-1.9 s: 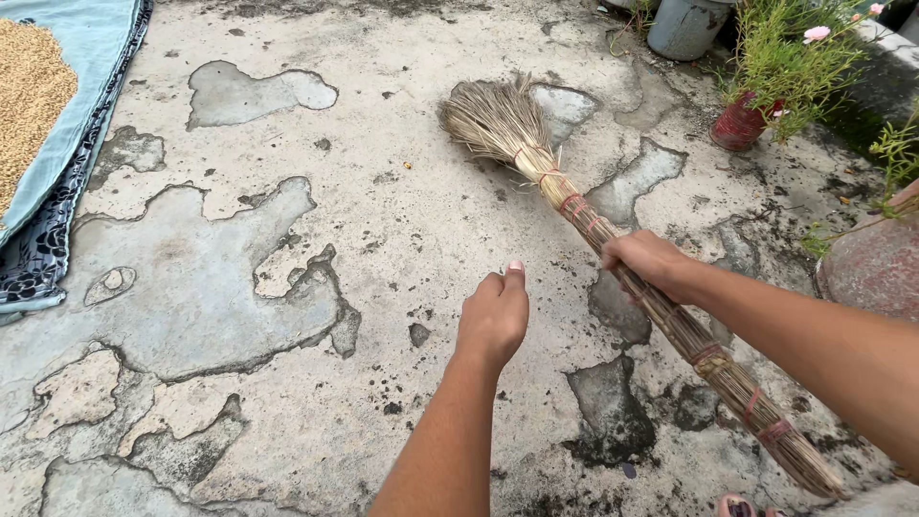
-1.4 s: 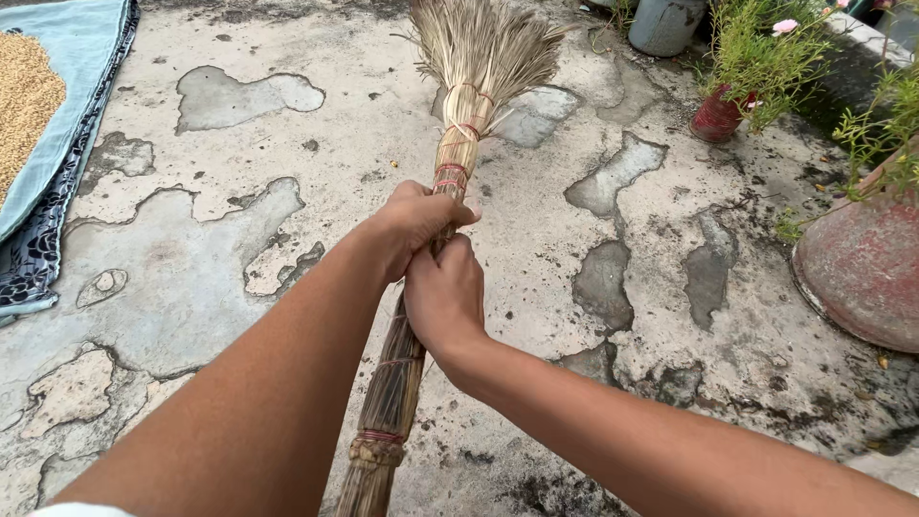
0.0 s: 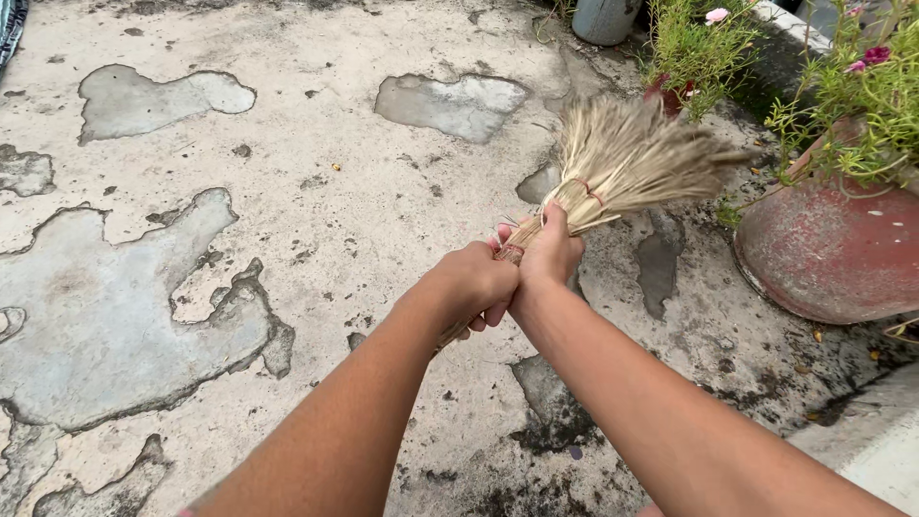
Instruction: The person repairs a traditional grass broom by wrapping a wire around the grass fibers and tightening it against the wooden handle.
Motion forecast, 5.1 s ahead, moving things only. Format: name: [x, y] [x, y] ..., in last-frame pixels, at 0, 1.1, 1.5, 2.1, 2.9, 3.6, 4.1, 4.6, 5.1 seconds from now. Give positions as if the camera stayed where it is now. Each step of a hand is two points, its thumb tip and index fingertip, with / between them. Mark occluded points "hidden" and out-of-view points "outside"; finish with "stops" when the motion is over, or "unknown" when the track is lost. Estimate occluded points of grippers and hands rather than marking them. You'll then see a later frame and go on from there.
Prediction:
straw grass broom with red bindings: [510, 254] [558, 341] [499, 345] [540, 331] [344, 413] [299, 355] [279, 391] [344, 268] [404, 295]
left hand: [496, 300]/[496, 303] [290, 265]/[312, 251] [285, 262]/[305, 247] [344, 284]/[357, 266] [215, 342]/[209, 318] [189, 452]/[206, 462] [140, 448]/[201, 431] [164, 391]/[200, 393] [342, 365]/[358, 370]
right hand: [555, 201]/[543, 217] [520, 411]/[521, 398] [430, 416]/[449, 398] [521, 419]/[517, 378] outside [229, 452]/[143, 448] [180, 457]/[137, 429] [275, 296]/[261, 254] [336, 326]/[298, 289]

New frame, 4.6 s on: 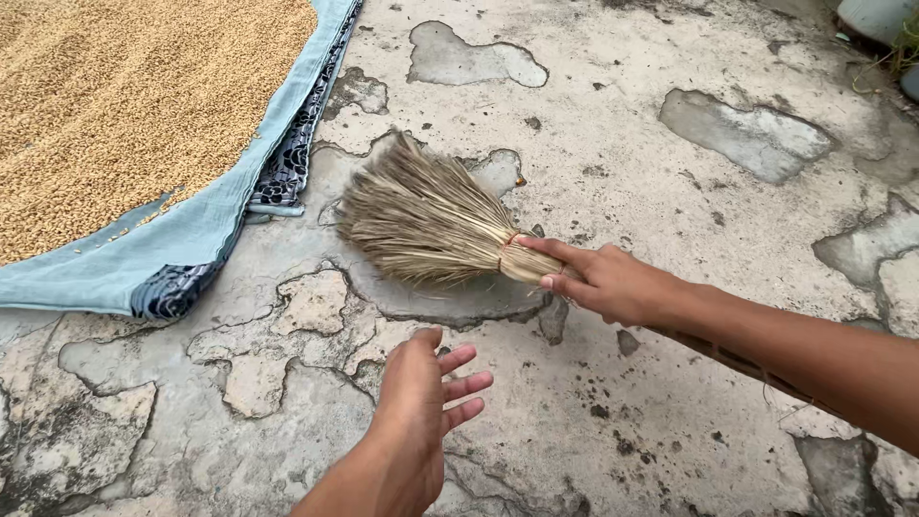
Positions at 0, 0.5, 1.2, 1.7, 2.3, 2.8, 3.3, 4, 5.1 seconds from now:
straw grass broom with red bindings: [596, 280] [658, 329] [644, 334] [619, 279] [660, 269] [799, 390] [830, 269] [818, 239] [766, 260]
left hand: [433, 330]/[437, 340] [569, 369]/[564, 377] [673, 320]/[625, 348] [619, 269]/[621, 297] [662, 274]/[660, 294] [484, 178]/[475, 100] [485, 224]/[430, 155] [573, 308]/[496, 269] [646, 109]/[615, 95]
right hand: [531, 283]/[517, 239] [581, 332]/[548, 284] [703, 333]/[712, 373] [611, 241]/[629, 239] [647, 226]/[650, 238] [710, 413]/[675, 382] [731, 255]/[739, 261] [767, 258]/[730, 203] [707, 285]/[632, 250]

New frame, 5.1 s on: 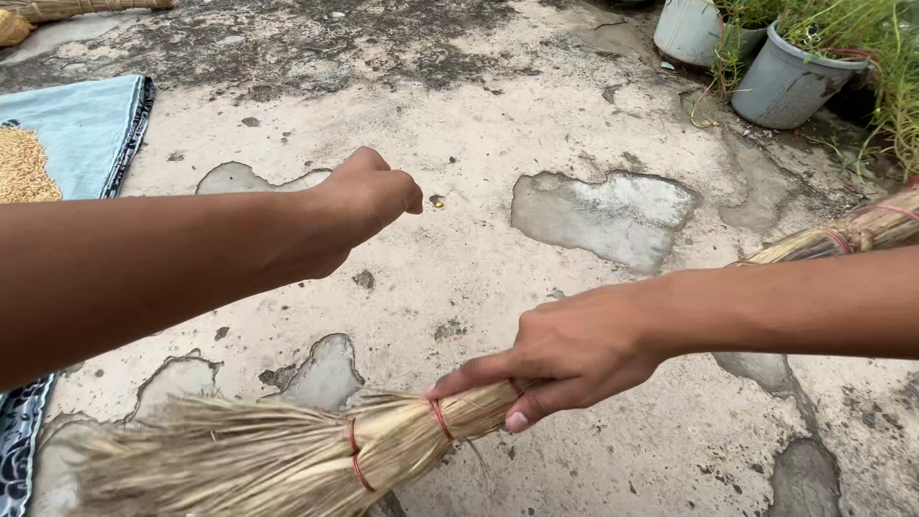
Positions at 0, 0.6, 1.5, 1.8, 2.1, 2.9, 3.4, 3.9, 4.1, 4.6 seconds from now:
straw grass broom with red bindings: [567, 366] [463, 218] [419, 169] [487, 221] [436, 159] [430, 258] [398, 211] [463, 231] [393, 196] [321, 223]
left hand: [416, 206]/[391, 187] [304, 176]/[309, 153] [283, 204]/[263, 202] [311, 171]/[300, 169] [355, 131]/[338, 148] [392, 246]/[406, 249] [385, 216]/[366, 250] [448, 220]/[423, 242] [382, 195]/[368, 234] [300, 222]/[283, 222]
right hand: [510, 426]/[437, 382] [414, 259]/[396, 198] [387, 198]/[349, 172] [465, 263]/[414, 251] [396, 160]/[387, 135] [485, 240]/[454, 250] [400, 178]/[408, 188] [494, 216]/[490, 223] [384, 172]/[391, 178] [344, 201]/[341, 215]

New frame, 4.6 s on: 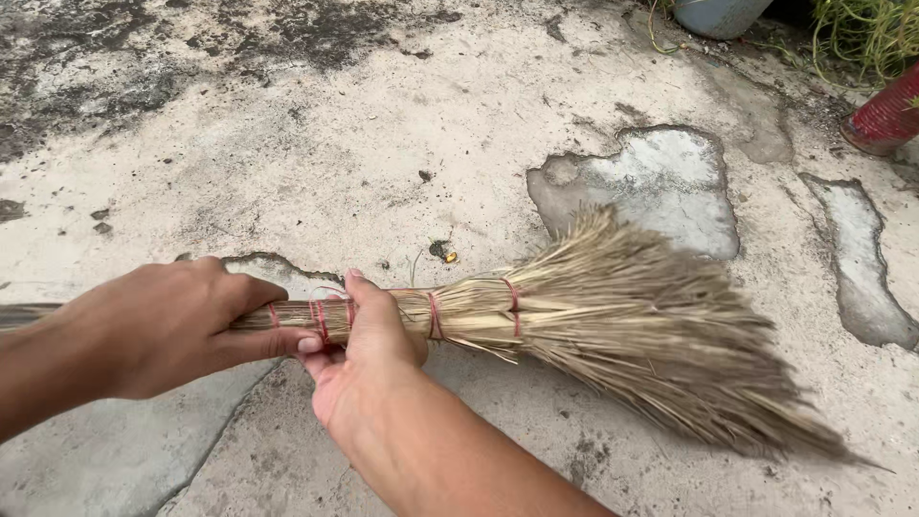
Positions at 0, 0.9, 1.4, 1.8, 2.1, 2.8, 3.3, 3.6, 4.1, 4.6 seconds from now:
straw grass broom with red bindings: [330, 320] [467, 220] [451, 305] [243, 302] [390, 191] [400, 100] [318, 194] [318, 86] [421, 86] [435, 67]
left hand: [306, 337]/[264, 332] [465, 246]/[472, 282] [421, 324]/[419, 341] [270, 335]/[287, 359] [275, 259]/[308, 284] outside outside outside/[17, 207] [143, 116]/[166, 113] [141, 69]/[161, 72]
right hand: [354, 277]/[352, 297] [444, 175]/[446, 200] [489, 254]/[508, 269] [216, 266]/[251, 252] [309, 217]/[330, 184] [325, 119]/[344, 95] [285, 247]/[241, 235] [251, 106]/[241, 80] [391, 121]/[351, 112] [438, 117]/[399, 115]

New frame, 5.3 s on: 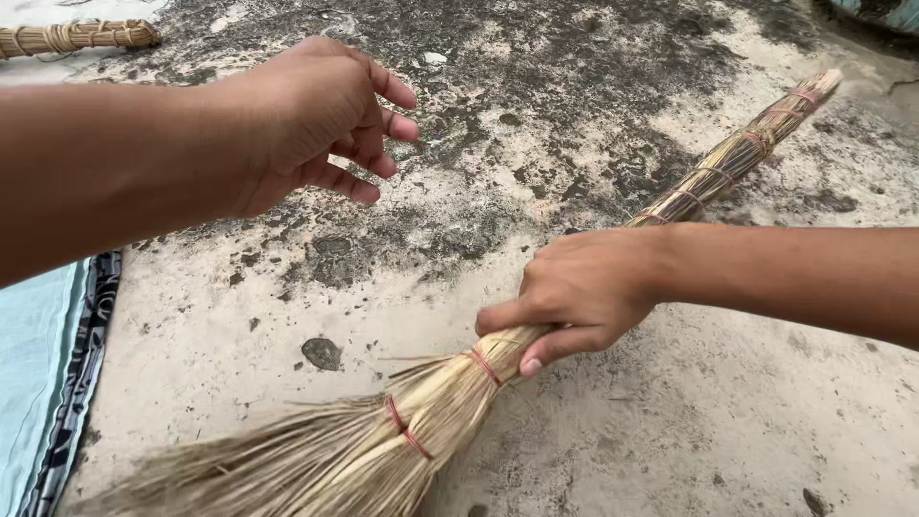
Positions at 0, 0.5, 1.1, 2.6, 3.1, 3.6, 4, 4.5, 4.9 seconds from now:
straw grass broom with red bindings: [567, 304] [430, 205] [555, 293] [532, 268] [482, 373] [558, 307] [548, 244] [606, 415] [535, 217]
left hand: [374, 136]/[399, 108] [401, 161]/[397, 158] [600, 226]/[591, 239] [521, 252]/[532, 303] [454, 358]/[445, 383] [526, 296]/[521, 337] [540, 238]/[553, 272] [212, 109]/[244, 107] [213, 101]/[235, 84]
right hand: [519, 377]/[507, 347] [437, 221]/[449, 206] [575, 245]/[594, 250] [502, 227]/[514, 227] [505, 347]/[533, 382] [573, 264]/[587, 285] [508, 209]/[519, 217] [526, 434]/[547, 418] [458, 206]/[490, 190]

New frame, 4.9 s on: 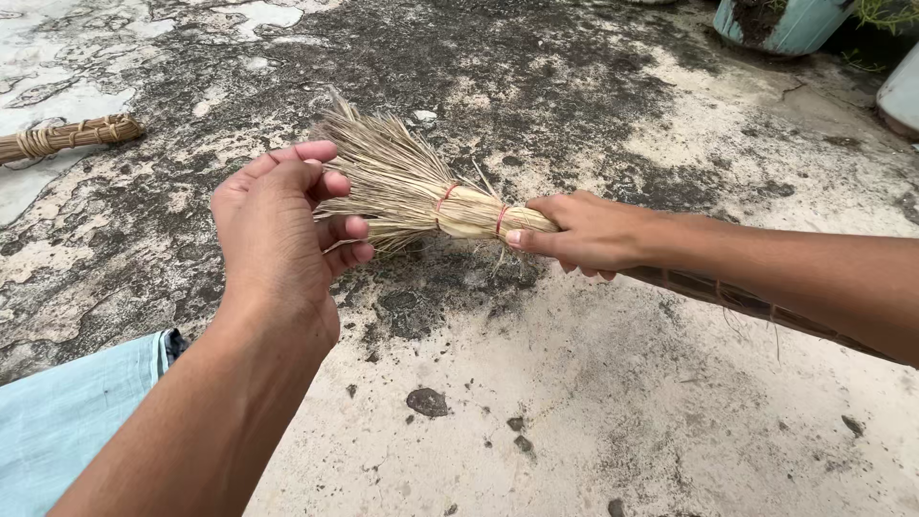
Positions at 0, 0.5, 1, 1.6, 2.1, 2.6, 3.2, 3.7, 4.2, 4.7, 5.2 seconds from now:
straw grass broom with red bindings: [582, 241] [530, 246] [543, 299] [393, 305] [620, 412] [620, 341] [548, 305] [612, 323] [613, 212] [654, 225] [691, 271]
left hand: [313, 176]/[333, 157] [423, 265]/[433, 264] [582, 248]/[561, 307] [386, 267]/[401, 283] [685, 417]/[661, 432] [647, 291]/[629, 348] [534, 271]/[563, 323] [627, 271]/[622, 332] [508, 181]/[458, 172] [337, 215]/[314, 155] [371, 195]/[351, 163]
right hand: [514, 242]/[527, 222] [460, 236]/[491, 245] [558, 252]/[531, 266] [363, 275]/[362, 289] [639, 377]/[605, 376] [618, 306]/[589, 316] [538, 280]/[529, 290] [625, 292]/[599, 303] [547, 219]/[592, 232] [616, 266]/[584, 234] [691, 323]/[625, 323]

